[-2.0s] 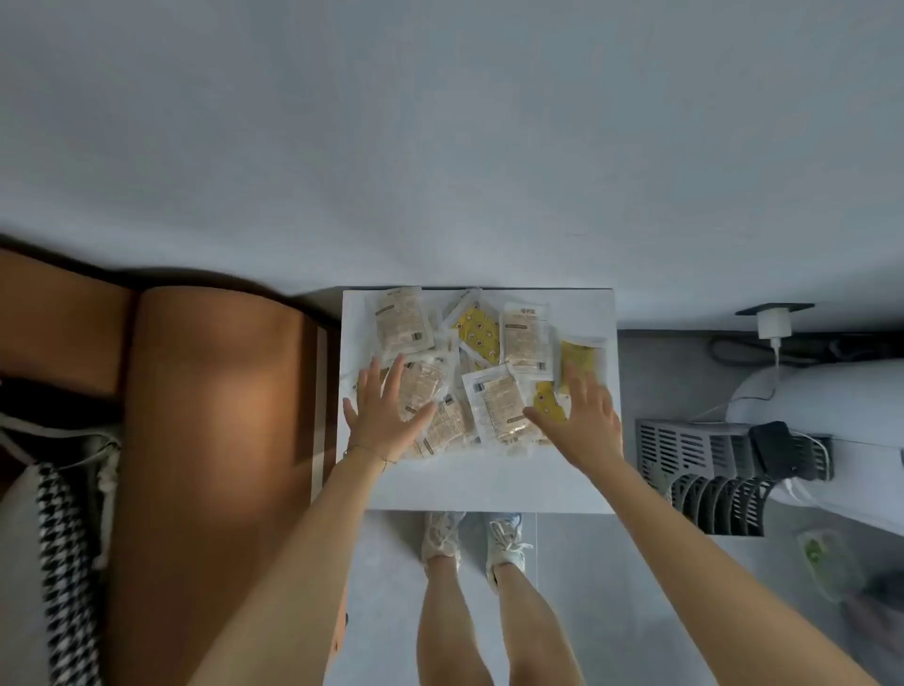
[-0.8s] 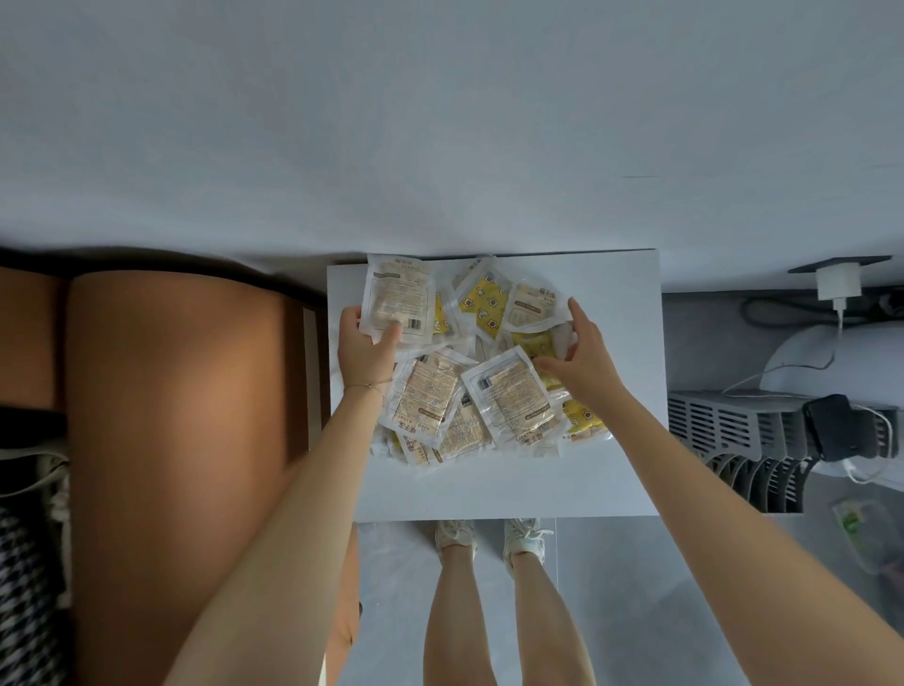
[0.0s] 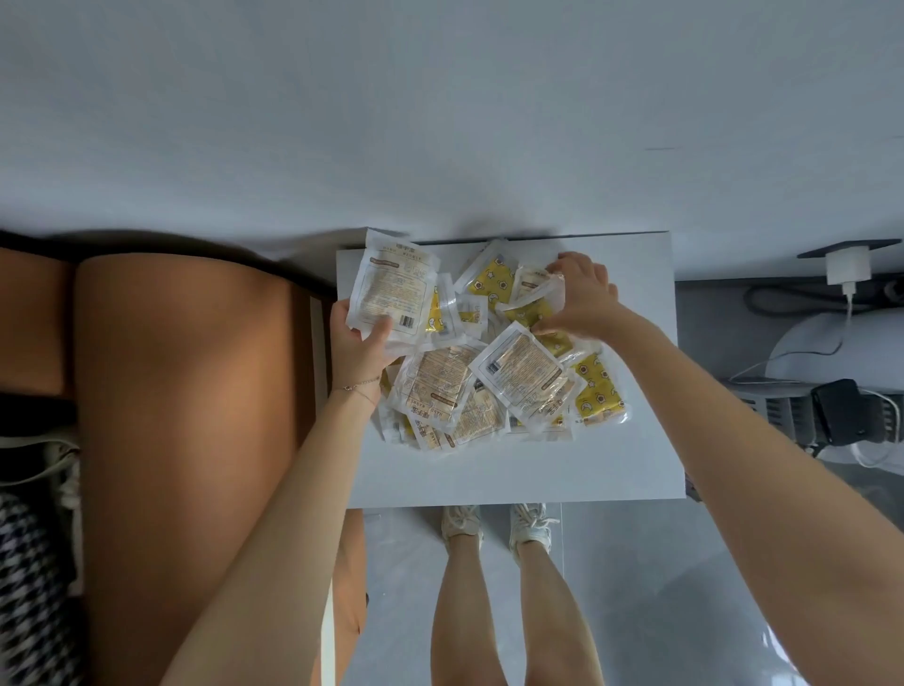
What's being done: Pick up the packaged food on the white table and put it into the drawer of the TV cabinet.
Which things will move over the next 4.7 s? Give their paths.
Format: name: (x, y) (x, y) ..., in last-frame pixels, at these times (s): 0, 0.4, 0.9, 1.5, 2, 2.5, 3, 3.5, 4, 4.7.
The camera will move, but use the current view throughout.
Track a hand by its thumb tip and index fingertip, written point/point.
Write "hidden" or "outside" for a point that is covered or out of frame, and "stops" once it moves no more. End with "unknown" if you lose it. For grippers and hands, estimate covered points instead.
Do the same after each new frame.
bunch of snack packets, beige label on top: (397, 290) (396, 304) (424, 417) outside outside outside outside outside outside outside
bunch of snack packets, yellow one on top: (534, 304) (591, 292) (615, 441) outside outside outside outside outside outside outside
left hand: (394, 321)/(372, 304) (397, 335)/(374, 317) (411, 458)/(369, 423) outside outside outside outside outside outside outside
right hand: (531, 330)/(547, 268) (582, 288)/(616, 270) (602, 437)/(634, 391) outside/(533, 619) outside outside outside outside outside outside

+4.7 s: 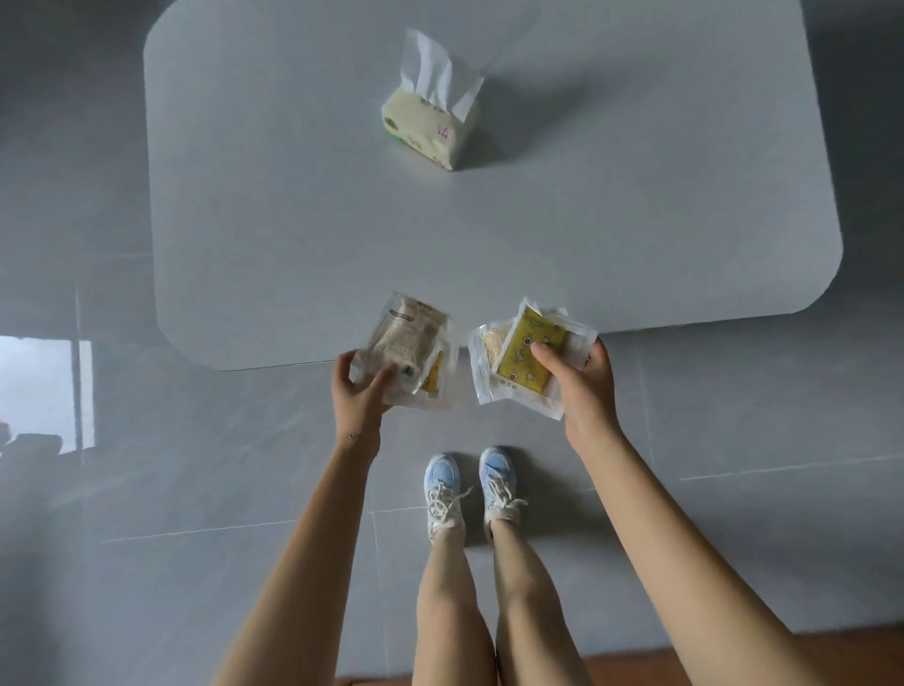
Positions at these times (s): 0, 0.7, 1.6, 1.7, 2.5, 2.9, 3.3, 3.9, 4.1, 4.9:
bunch of snack packets, beige label on top: (408, 347) (412, 299) (408, 301) (408, 301) (408, 301) (408, 301) (408, 301) (429, 312) (440, 321) (439, 319)
bunch of snack packets, yellow one on top: (531, 354) (500, 288) (499, 290) (499, 290) (499, 290) (499, 290) (499, 290) (493, 298) (493, 307) (503, 325)
white drawer with gray wood bottom: (505, 342) (505, 342) (505, 342) (497, 341) (512, 391) stops
left hand: (392, 369)/(371, 358) (400, 315)/(381, 307) (449, 411)/(432, 381) (449, 408)/(433, 378) (436, 401)/(418, 367) (429, 382)/(411, 352) (407, 326)/(386, 304) (420, 327)/(387, 308) (410, 342)/(402, 322) (432, 334)/(424, 355)
right hand: (531, 349)/(553, 330) (498, 286)/(535, 268) (462, 372)/(471, 338) (462, 377)/(470, 341) (469, 489)/(481, 451) (454, 495)/(456, 450) (492, 320)/(520, 280) (491, 310)/(523, 270) (488, 321)/(523, 292) (492, 342)/(508, 331)

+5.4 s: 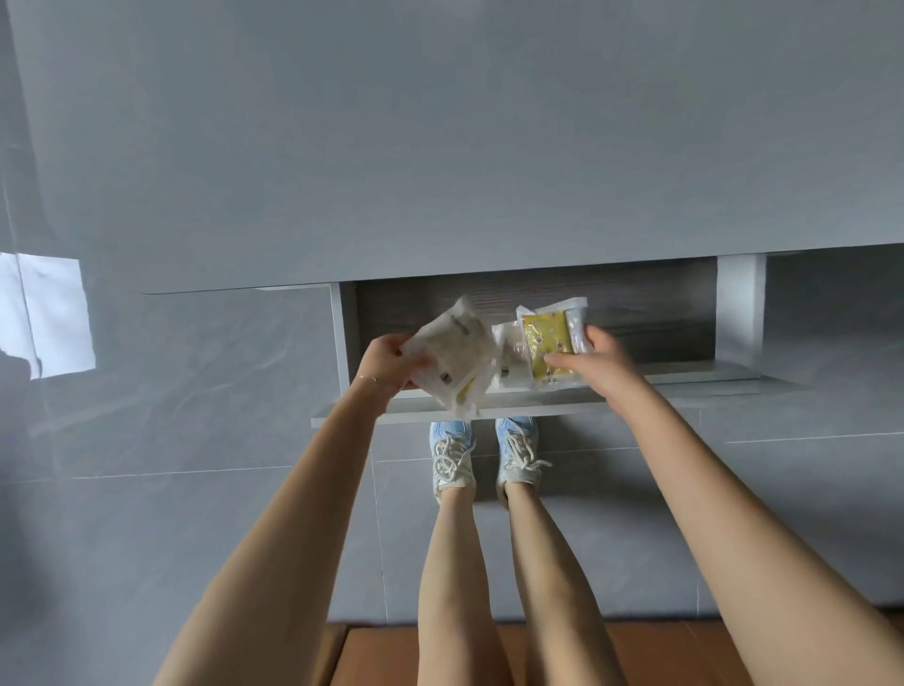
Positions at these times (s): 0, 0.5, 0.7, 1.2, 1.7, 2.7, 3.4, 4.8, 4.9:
bunch of snack packets, beige label on top: (455, 354) (434, 315) (432, 315) (427, 322) (427, 322) hidden hidden hidden hidden
bunch of snack packets, yellow one on top: (545, 344) (506, 306) (507, 310) (503, 324) (503, 324) hidden hidden hidden hidden
left hand: (431, 358)/(426, 349) (411, 326)/(406, 322) (418, 329)/(384, 309) (473, 451)/(398, 337) outside outside outside outside outside
right hand: (543, 357)/(555, 335) (505, 316)/(528, 319) (507, 329)/(543, 312) (480, 437)/(508, 294) outside outside outside outside outside

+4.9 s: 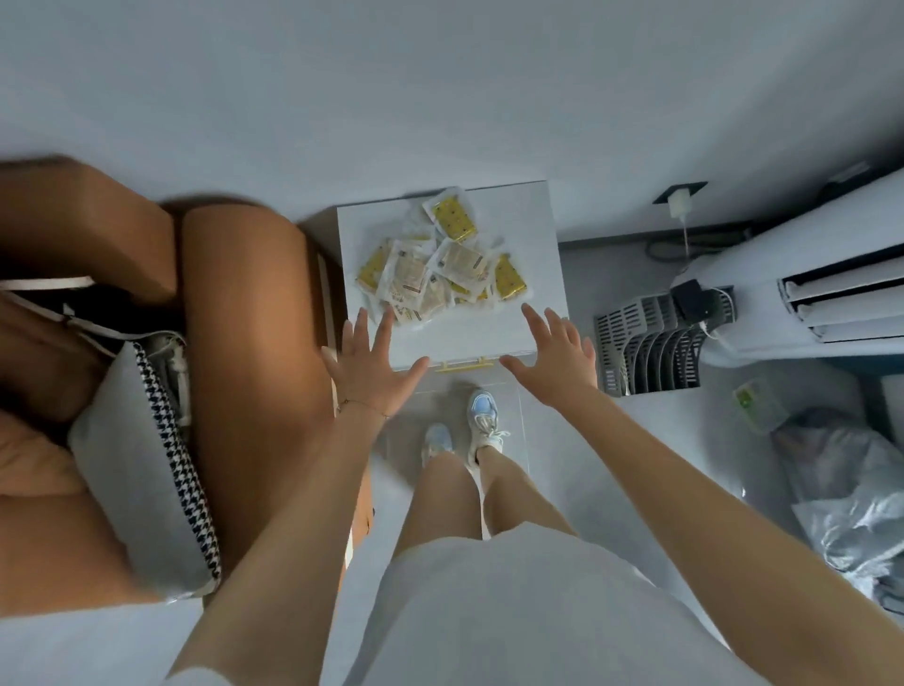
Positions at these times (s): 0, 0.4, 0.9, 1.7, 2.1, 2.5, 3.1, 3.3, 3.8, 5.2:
bunch of clear snack packets with printed labels: (408, 274) (408, 274) (410, 267) (394, 284) (362, 280) (336, 282) (374, 281) (376, 285) (390, 298) (217, 574)
bunch of clear snack packets with printed labels: (465, 266) (465, 266) (464, 264) (472, 264) (467, 266) (460, 261) (457, 264) (465, 276) (474, 286) (283, 470)
left hand: (426, 354)/(388, 307) (418, 300)/(388, 270) (409, 276)/(380, 265) (396, 292)/(382, 287) (370, 289)/(358, 282) (346, 286)/(327, 283) (380, 285)/(367, 274) (381, 289)/(369, 279) (395, 301)/(383, 297) (219, 584)/(204, 583)
right hand: (505, 353)/(530, 302) (481, 308)/(502, 274) (470, 272)/(485, 273) (482, 285)/(483, 276) (472, 287)/(477, 278) (465, 285)/(470, 282) (466, 288)/(471, 283) (473, 300)/(479, 295) (476, 281)/(501, 280) (278, 480)/(269, 455)

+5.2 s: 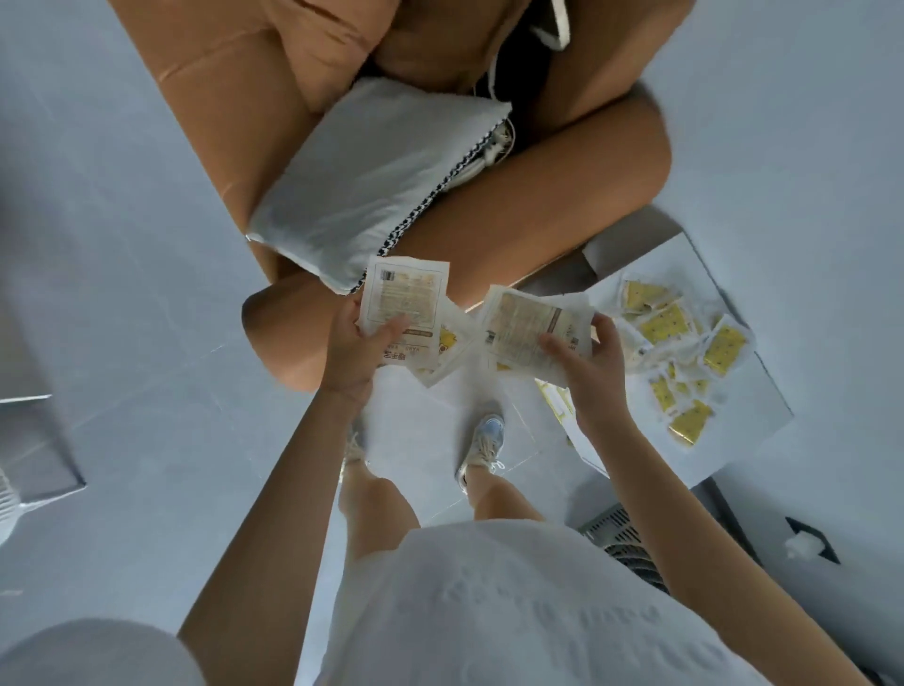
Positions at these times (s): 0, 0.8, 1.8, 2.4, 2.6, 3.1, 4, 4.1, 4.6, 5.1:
bunch of clear snack packets with printed labels: (408, 313) outside outside outside outside outside outside outside outside outside
bunch of clear snack packets with printed labels: (534, 332) outside outside outside outside outside outside outside outside hidden
left hand: (409, 322)/(394, 303) outside outside outside outside outside outside outside outside outside
right hand: (541, 339)/(565, 321) outside outside outside outside outside outside outside outside outside

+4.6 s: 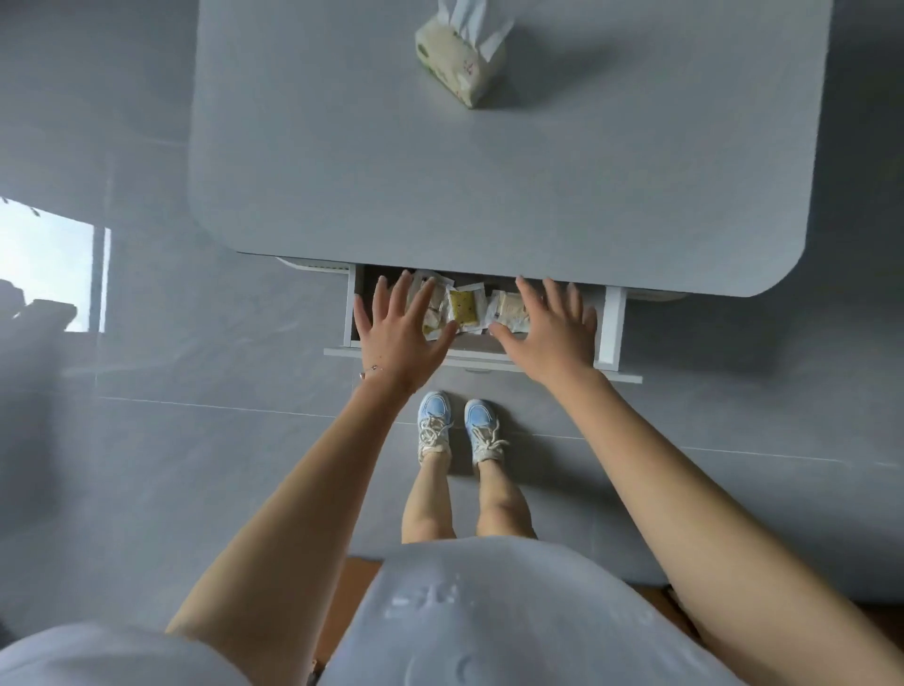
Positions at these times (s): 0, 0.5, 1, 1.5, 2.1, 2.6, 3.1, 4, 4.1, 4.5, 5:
left hand: (456, 318)/(434, 273) (354, 383)/(311, 330) (53, 465)/(2, 442) outside outside outside outside outside outside outside outside
right hand: (494, 320)/(523, 273) (386, 372)/(398, 299) (52, 458)/(49, 375) outside outside outside outside outside outside outside outside

